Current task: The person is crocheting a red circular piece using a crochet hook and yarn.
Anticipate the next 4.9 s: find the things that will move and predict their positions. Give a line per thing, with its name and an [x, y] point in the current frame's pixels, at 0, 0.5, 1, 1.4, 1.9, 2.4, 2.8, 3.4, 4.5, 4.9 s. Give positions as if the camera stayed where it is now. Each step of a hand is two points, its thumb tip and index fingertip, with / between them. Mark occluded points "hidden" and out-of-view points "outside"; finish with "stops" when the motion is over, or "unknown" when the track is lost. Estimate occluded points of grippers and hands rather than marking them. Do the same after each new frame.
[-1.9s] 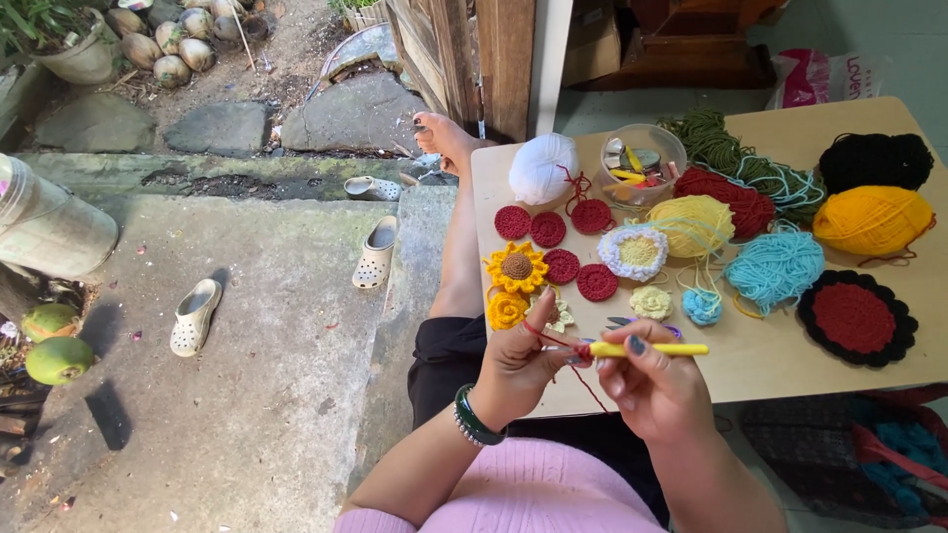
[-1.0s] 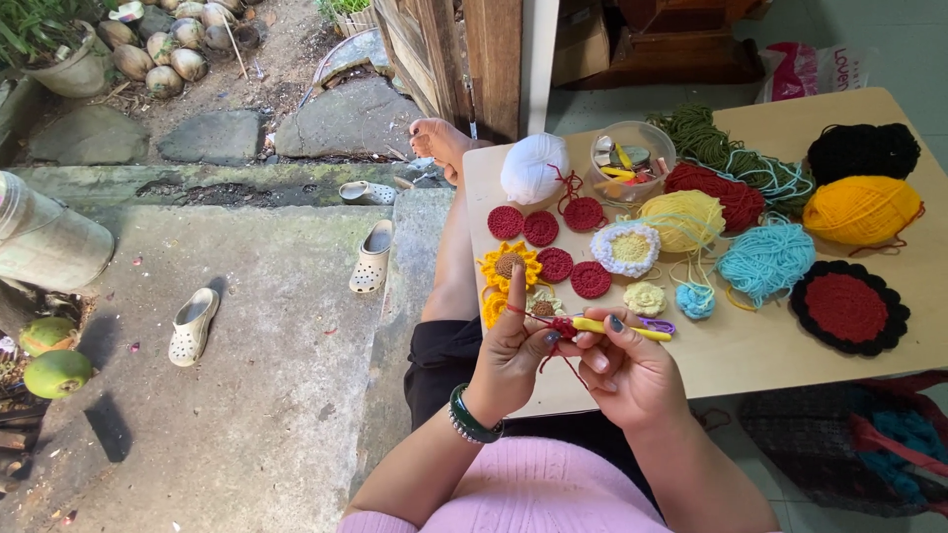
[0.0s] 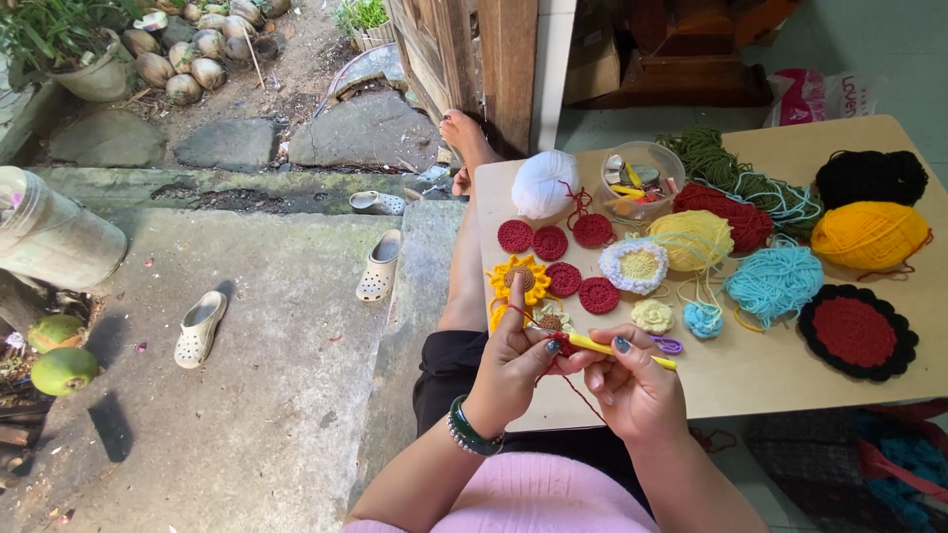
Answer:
yellow-handled crochet hook: [609, 349] [609, 364] [644, 374] [662, 379] [655, 374] [619, 359] [614, 367] [650, 384] [625, 370] [628, 376]
small red crochet piece with yarn strand: [564, 343] [569, 345] [569, 361] [573, 366] [577, 375] [572, 356] [572, 354] [569, 378] [583, 370] [578, 372]
left hand: [554, 343]/[520, 277] [563, 343]/[522, 279] [560, 359]/[534, 282] [564, 366]/[552, 291] [570, 371]/[553, 288] [564, 358]/[521, 283] [567, 350]/[526, 282] [564, 376]/[555, 299] [572, 367]/[552, 288] [562, 367]/[540, 285]
right hand: [618, 341]/[596, 339] [617, 367]/[600, 350] [653, 383]/[636, 367] [669, 391]/[653, 380] [665, 373]/[646, 364] [630, 351]/[609, 348] [624, 369]/[606, 351] [652, 398]/[634, 384] [638, 369]/[620, 362] [642, 369]/[620, 371]

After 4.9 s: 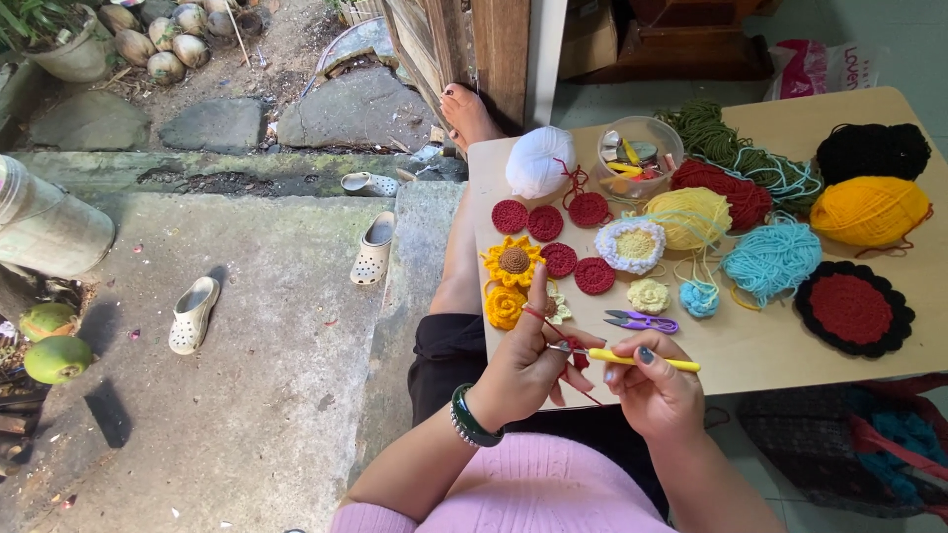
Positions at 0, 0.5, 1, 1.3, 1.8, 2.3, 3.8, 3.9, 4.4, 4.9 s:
yellow-handled crochet hook: [628, 358] [627, 342] [622, 348] [623, 350] [634, 352] [625, 356] [640, 364] [645, 363] [628, 384] [639, 397]
small red crochet piece with yarn strand: [578, 355] [587, 339] [596, 349] [594, 349] [587, 347] [587, 358] [573, 360] [572, 362] [583, 341] [574, 353]
left hand: [561, 350]/[539, 267] [574, 341]/[547, 273] [571, 345]/[573, 286] [576, 355]/[584, 300] [569, 348]/[564, 285] [578, 368]/[569, 287] [561, 353]/[573, 298] [562, 354]/[578, 304] [568, 345]/[557, 279] [543, 357]/[579, 302]
right hand: [643, 351]/[620, 353] [646, 339]/[632, 335] [643, 343]/[627, 339] [644, 347]/[627, 344] [654, 349]/[636, 344] [638, 358]/[619, 348] [647, 368]/[639, 362] [642, 371]/[638, 368] [619, 373]/[615, 369] [633, 404]/[621, 396]

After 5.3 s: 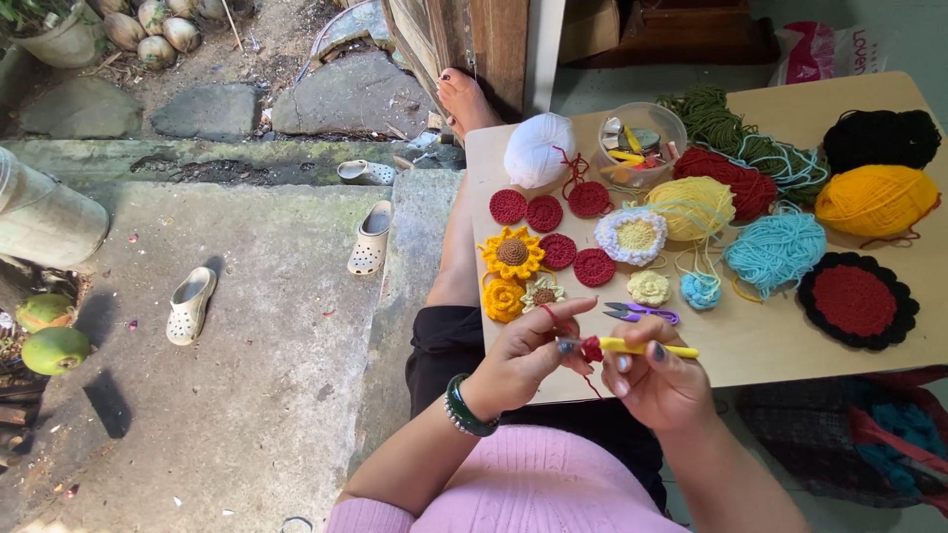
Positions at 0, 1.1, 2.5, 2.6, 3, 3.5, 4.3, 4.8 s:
yellow-handled crochet hook: [633, 346] [620, 335] [621, 321] [620, 322] [613, 324] [617, 325] [608, 345] [657, 360]
small red crochet piece with yarn strand: [590, 349] [581, 349] [579, 329] [575, 332] [566, 325] [570, 329] [567, 331] [568, 354]
left hand: [566, 351]/[590, 298] [571, 351]/[543, 263] [570, 337]/[542, 267] [564, 339]/[539, 265] [557, 333]/[538, 262] [563, 332]/[532, 266] [562, 329]/[531, 260] [571, 370]/[558, 275]
right hand: [653, 350]/[632, 342] [619, 325]/[603, 329] [637, 314]/[617, 309] [636, 316]/[615, 312] [629, 317]/[607, 312] [631, 318]/[610, 311] [626, 345]/[610, 336] [664, 371]/[641, 362]

